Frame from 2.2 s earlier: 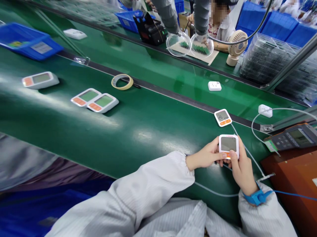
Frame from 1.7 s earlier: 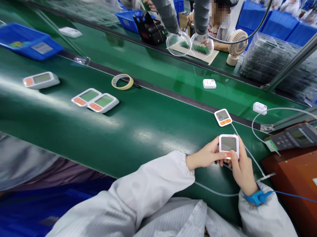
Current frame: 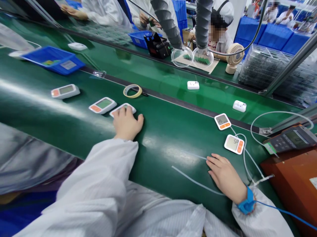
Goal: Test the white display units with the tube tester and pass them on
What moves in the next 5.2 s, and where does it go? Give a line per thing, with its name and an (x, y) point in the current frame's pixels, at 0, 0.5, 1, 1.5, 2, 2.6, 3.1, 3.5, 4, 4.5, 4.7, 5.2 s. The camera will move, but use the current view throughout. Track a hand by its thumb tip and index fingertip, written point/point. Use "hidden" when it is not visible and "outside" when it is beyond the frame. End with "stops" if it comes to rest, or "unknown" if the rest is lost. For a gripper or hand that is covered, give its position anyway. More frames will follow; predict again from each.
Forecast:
white display unit with orange buttons: (123, 109) (183, 128) (206, 144) (211, 152) (211, 153) stops
thin translucent air tube: (204, 158) (216, 150) (219, 147) (216, 160) (219, 160) (217, 154) (218, 156) (219, 157) stops
left hand: (142, 113)/(132, 106) (185, 128)/(184, 116) (207, 139)/(213, 135) (215, 149)/(223, 145) (217, 150)/(223, 144) (218, 151)/(223, 145) (218, 152)/(224, 145) (218, 151)/(224, 144) (218, 151)/(225, 144) stops
right hand: (211, 171)/(205, 165) (224, 159)/(220, 151) (234, 158)/(225, 150) (223, 163)/(233, 171) (218, 163)/(221, 163) (227, 159)/(220, 155) (223, 159)/(221, 160) (223, 159)/(222, 161) stops

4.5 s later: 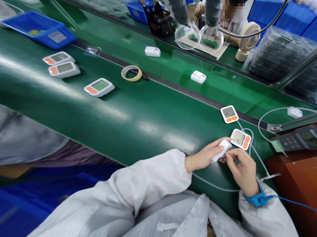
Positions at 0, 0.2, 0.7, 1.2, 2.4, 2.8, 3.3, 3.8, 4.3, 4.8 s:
white display unit with orange buttons: (221, 150) (222, 150) (222, 150) (223, 150) (228, 146) stops
left hand: (226, 147)/(232, 141) (226, 147)/(232, 141) (225, 147)/(231, 141) (226, 150)/(231, 140) (227, 158)/(227, 133) stops
right hand: (228, 155)/(226, 157) (228, 155)/(226, 157) (228, 155)/(226, 158) (227, 155)/(225, 157) (233, 152)/(237, 136) (233, 152)/(236, 136) stops

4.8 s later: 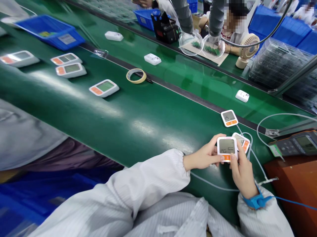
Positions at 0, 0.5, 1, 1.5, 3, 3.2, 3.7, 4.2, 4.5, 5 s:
white display unit with orange buttons: (227, 149) (224, 149) (228, 135) (224, 132) stops
white display unit with orange buttons: (104, 88) (104, 88) (104, 88) (104, 88) (186, 146) (201, 167) (199, 154) (209, 157) (214, 156) (218, 158)
thin translucent air tube: (218, 187) (218, 187) (218, 187) hidden (219, 158) (221, 164) (222, 159) (226, 156) (237, 160) (224, 180)
left hand: (228, 160)/(227, 138) (227, 166)/(227, 134) (230, 147)/(232, 126) (229, 140)/(225, 124) (189, 135)/(204, 135) (204, 161)/(218, 159) (203, 143)/(214, 140) (215, 147)/(221, 147) (219, 146)/(227, 147) (224, 148)/(230, 147)
right hand: (232, 155)/(234, 141) (228, 154)/(229, 143) (229, 155)/(231, 151) (205, 176)/(202, 178) (221, 163)/(227, 176) (219, 165)/(225, 177) (224, 166)/(225, 173) (221, 161)/(220, 155) (230, 161)/(234, 153) (229, 158)/(229, 159)

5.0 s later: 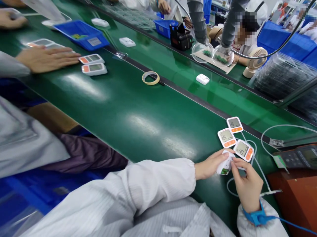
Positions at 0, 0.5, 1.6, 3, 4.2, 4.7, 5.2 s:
white display unit with orange buttons: (225, 163) (225, 161) (225, 162) (225, 162) (219, 150) (231, 156) (230, 157)
thin translucent air tube: (228, 186) (227, 186) (228, 186) (227, 184) (230, 179) (230, 182) (230, 182)
left hand: (230, 153)/(235, 153) (230, 153)/(234, 154) (230, 153)/(235, 154) (229, 159)/(233, 154) (228, 153)/(221, 139) (231, 168)/(233, 143) (231, 169)/(234, 145)
right hand: (233, 164)/(234, 165) (230, 166)/(232, 170) (230, 166)/(235, 170) (229, 167)/(231, 173) (232, 167)/(239, 155) (237, 163)/(240, 150) (236, 164)/(239, 150)

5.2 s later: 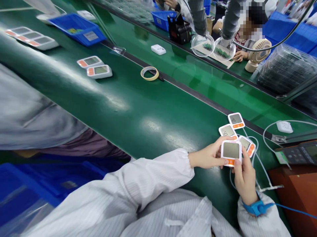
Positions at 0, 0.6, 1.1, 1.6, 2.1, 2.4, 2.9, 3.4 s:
white display unit with orange buttons: (231, 153) (231, 153) (231, 152) (231, 153) (231, 153) (231, 153) (223, 156) (217, 157)
left hand: (232, 165)/(235, 141) (232, 165)/(235, 141) (232, 165)/(235, 141) (232, 165)/(234, 142) (231, 165)/(234, 141) (232, 165)/(235, 141) (225, 145)/(229, 143) (216, 120)/(219, 125)
right hand: (237, 160)/(240, 146) (237, 160)/(240, 146) (236, 160)/(239, 146) (237, 160)/(240, 146) (237, 160)/(239, 146) (236, 160)/(239, 146) (228, 161)/(229, 149) (227, 162)/(226, 154)

